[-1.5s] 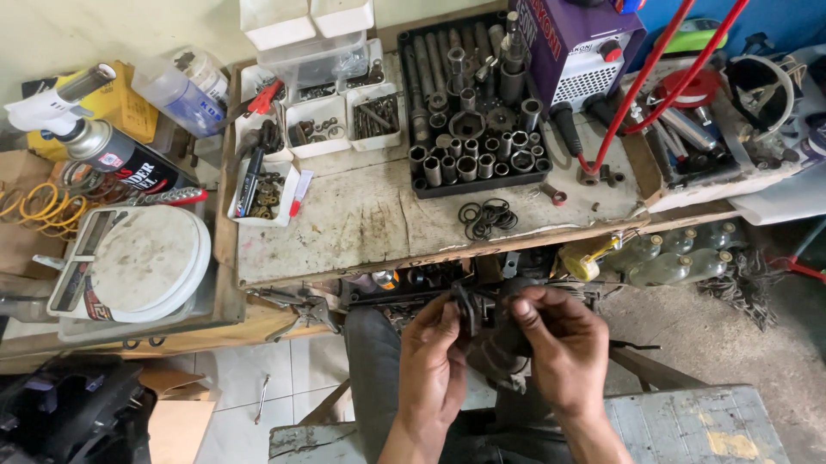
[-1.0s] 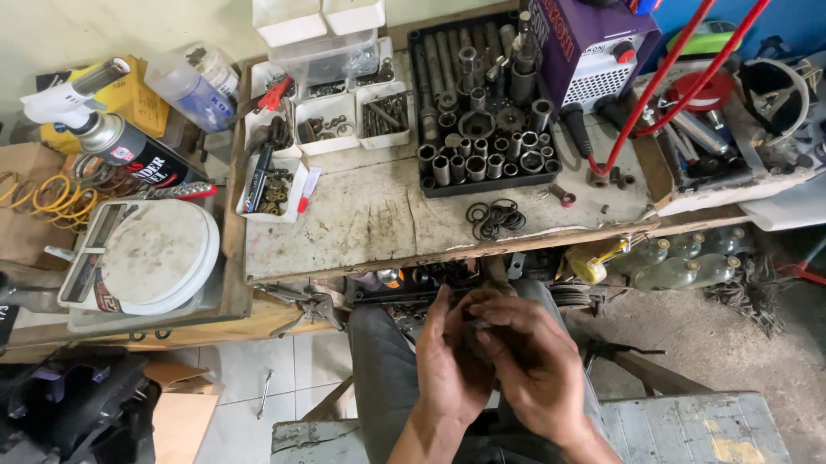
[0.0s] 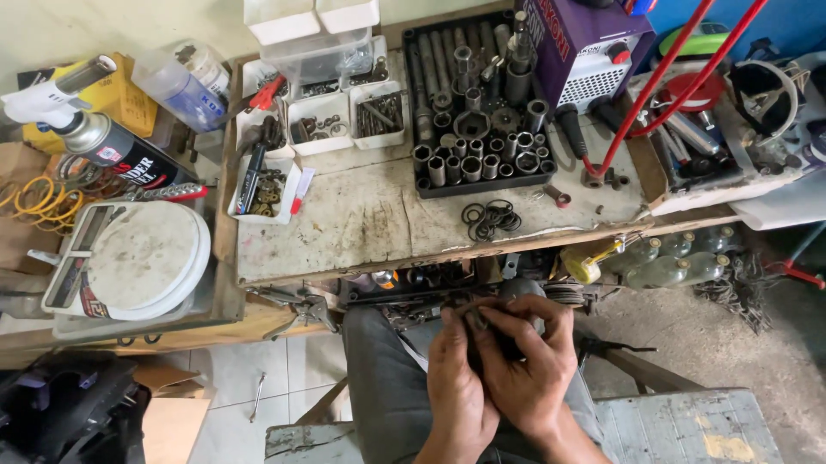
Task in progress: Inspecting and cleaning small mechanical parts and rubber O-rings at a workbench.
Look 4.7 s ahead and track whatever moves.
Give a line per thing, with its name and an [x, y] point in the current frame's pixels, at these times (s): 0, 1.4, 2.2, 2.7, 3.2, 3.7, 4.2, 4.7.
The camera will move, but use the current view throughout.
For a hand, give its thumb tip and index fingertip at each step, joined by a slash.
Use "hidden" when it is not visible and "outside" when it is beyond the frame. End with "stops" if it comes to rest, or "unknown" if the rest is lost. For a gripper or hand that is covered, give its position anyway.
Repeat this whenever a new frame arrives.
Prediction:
dark cleaning rag: [501, 345] [474, 338] [498, 345] [480, 369] [489, 363] [502, 374] [507, 362] [503, 362]
small metal flange part: [470, 322] [454, 317] [483, 328] [472, 324] [485, 308] [490, 318] stops
left hand: [449, 317]/[491, 309] [437, 312]/[469, 285] [490, 343]/[505, 314] [461, 317]/[474, 339] [474, 334]/[487, 300] [492, 346]/[501, 311] [488, 342]/[511, 320] [480, 338]/[505, 325]
right hand: [480, 327]/[487, 314] [484, 354]/[469, 336] [502, 310]/[503, 304] [475, 342]/[474, 313] [489, 333]/[486, 314] [497, 330]/[498, 306] [511, 312]/[508, 313] [505, 312]/[504, 311]

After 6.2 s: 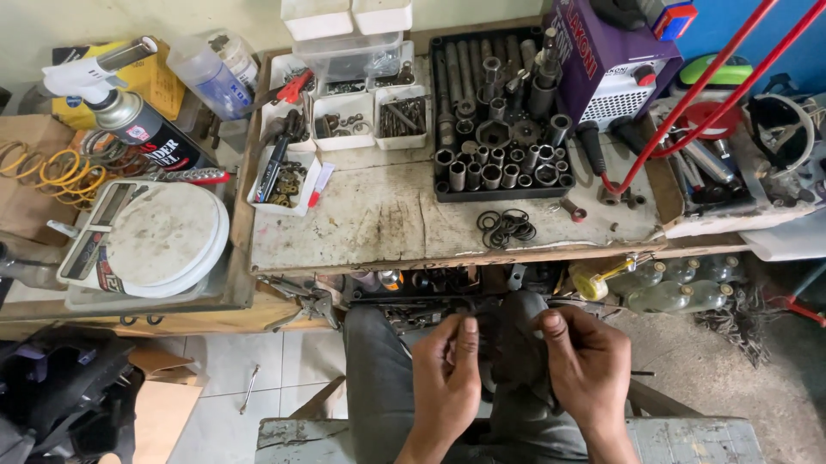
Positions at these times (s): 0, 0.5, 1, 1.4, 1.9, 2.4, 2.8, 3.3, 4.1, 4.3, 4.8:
dark cleaning rag: [519, 354] [510, 356] [514, 365] [514, 367] [525, 363] [523, 357] [514, 363] [512, 363] [526, 358] [534, 343] [530, 352]
small metal flange part: [460, 345] [465, 347] [504, 324] [506, 328] [507, 340] [504, 338] [501, 332] [508, 322] [506, 327] [511, 337] [503, 332]
left hand: [476, 325]/[485, 348] [480, 328]/[494, 335] [491, 334]/[498, 341] [495, 337]/[502, 347] [510, 350]/[516, 353] [508, 346]/[512, 354] [495, 339]/[502, 343] [502, 337]/[507, 332] [505, 355]/[498, 301] [519, 364]/[518, 322] [509, 353]/[506, 314]
right hand: [545, 316]/[536, 326] [522, 347]/[525, 301] [519, 348]/[510, 332] [517, 341]/[508, 344] [531, 332]/[526, 341] [532, 318]/[517, 335] [511, 336]/[506, 338] [518, 341]/[512, 328] [531, 329]/[520, 324] [533, 319]/[526, 336] [547, 328]/[514, 303]

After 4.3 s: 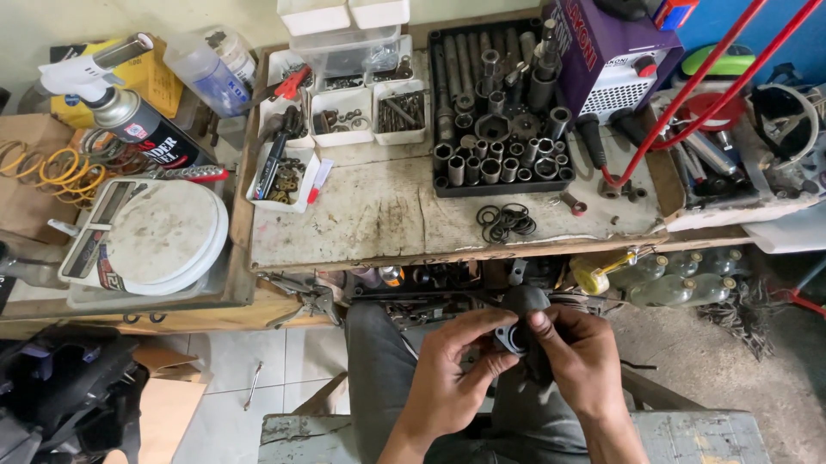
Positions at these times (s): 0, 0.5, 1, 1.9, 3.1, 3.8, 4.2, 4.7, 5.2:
dark cleaning rag: [534, 342] [530, 351] [516, 364] [537, 364] [542, 357] [552, 359] [553, 363] [558, 361] [553, 356]
small metal flange part: [511, 336] [503, 332] [506, 336] [319, 74] hidden hidden hidden hidden hidden
left hand: [519, 363]/[518, 321] [509, 352]/[505, 313] [509, 357]/[510, 328] [317, 83]/[331, 98] [316, 9]/[307, 12] [487, 198]/[484, 198] [494, 240]/[495, 221] [478, 233]/[483, 218] [471, 231]/[477, 215]
right hand: [533, 318]/[526, 335] [547, 327]/[514, 302] [520, 332]/[507, 317] [544, 342]/[535, 341] [546, 337]/[537, 340] [556, 339]/[564, 356] [556, 343]/[556, 355] [564, 341]/[565, 352] [570, 333]/[560, 330]

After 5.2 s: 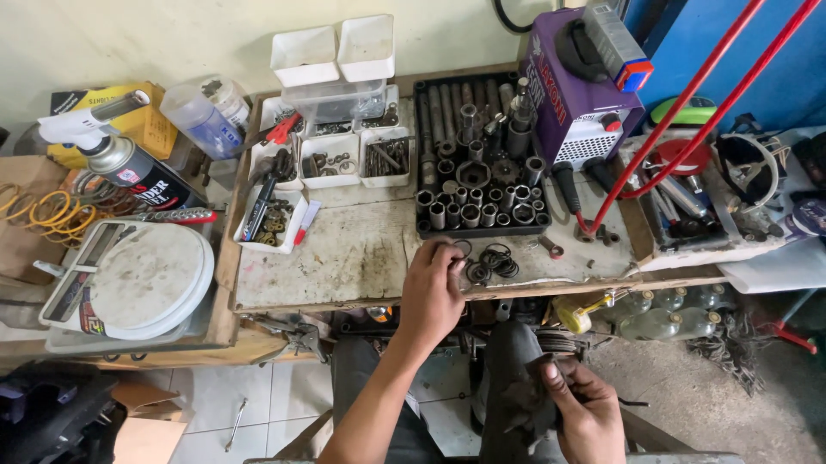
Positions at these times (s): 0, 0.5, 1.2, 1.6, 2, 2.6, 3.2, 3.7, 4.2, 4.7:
dark cleaning rag: [534, 397] [495, 377] [503, 395] [511, 393] [507, 403] [511, 418] [505, 407] [515, 396] [518, 395] [500, 387]
black rubber O-ring: [460, 263] [485, 367] [491, 373] [496, 376] [490, 379] [494, 387] [490, 369] [495, 377] [488, 378] [478, 375]
left hand: [451, 272]/[457, 257] [482, 381]/[490, 372] [478, 382]/[482, 374] [492, 386]/[488, 385] [486, 400]/[487, 386] [482, 395]/[474, 395] [484, 380]/[481, 372] [485, 389]/[488, 375] [480, 386]/[476, 375] [473, 390]/[467, 373]
right hand: [550, 374]/[541, 370] [497, 382]/[493, 358] [514, 387]/[508, 371] [515, 397]/[510, 373] [522, 399]/[506, 373] [515, 401]/[508, 388] [502, 393]/[495, 374] [508, 392]/[507, 379] [503, 394]/[499, 380] [500, 394]/[486, 367]

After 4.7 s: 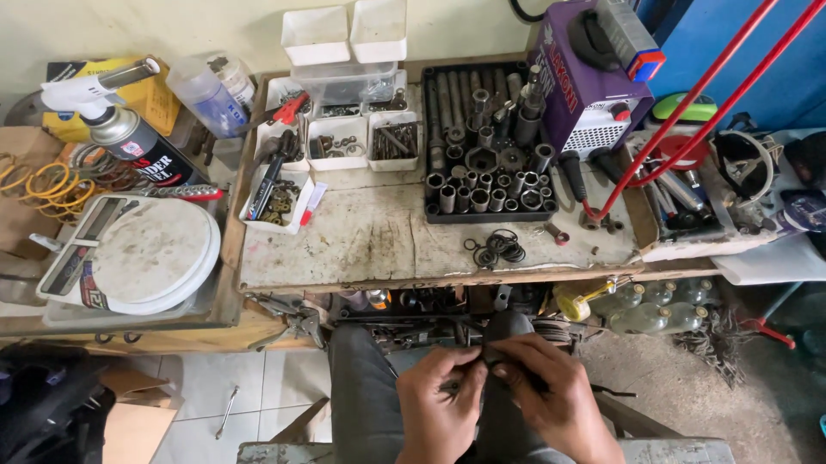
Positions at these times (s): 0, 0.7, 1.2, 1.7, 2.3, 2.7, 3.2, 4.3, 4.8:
dark cleaning rag: [508, 369] [505, 361] [502, 375] [501, 376] [494, 388] [510, 367] [504, 381] [502, 376] [511, 377]
right hand: [508, 376]/[495, 350] [508, 367]/[500, 337] [520, 350]/[505, 339] [500, 361]/[493, 341] [503, 367]/[497, 346] [503, 367]/[495, 345] [503, 364]/[492, 340] [514, 378]/[492, 349] [507, 385]/[493, 347]

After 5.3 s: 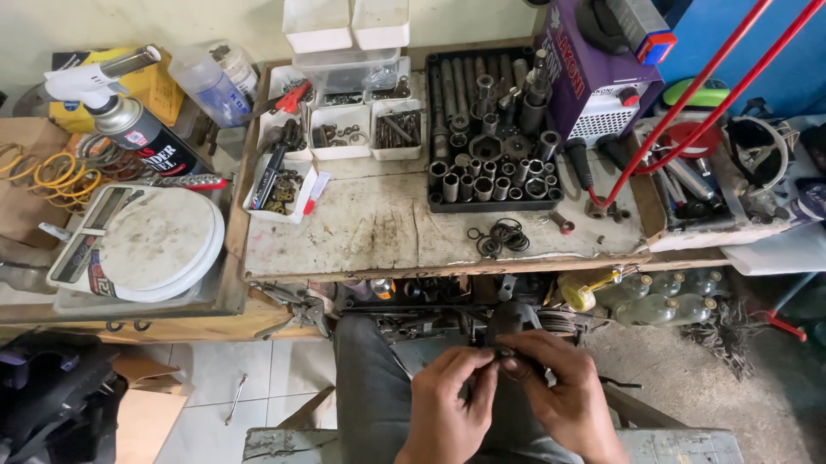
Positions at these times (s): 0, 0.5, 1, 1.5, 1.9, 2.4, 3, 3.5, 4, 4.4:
dark cleaning rag: [519, 365] [511, 373] [511, 366] [503, 377] [509, 370] [504, 357] [513, 353] [512, 345] [511, 369] [504, 357]
black rubber O-ring: [499, 353] [490, 346] [495, 354] [494, 347] [497, 354] [467, 331] [502, 352] [488, 345] [492, 344] [481, 336]
left hand: [493, 372]/[494, 358] [484, 361]/[484, 349] [492, 367]/[493, 355] [490, 372]/[486, 341] [487, 365]/[486, 350] [471, 349]/[462, 339] [499, 371]/[497, 355] [491, 364]/[483, 358] [490, 356]/[495, 354] [479, 345]/[479, 339]
right hand: [511, 369]/[499, 344] [532, 369]/[514, 339] [510, 373]/[496, 351] [512, 369]/[499, 348] [515, 369]/[502, 351] [528, 357]/[519, 340] [525, 351]/[518, 343] [531, 344]/[529, 326] [503, 362]/[498, 339] [523, 346]/[510, 326]

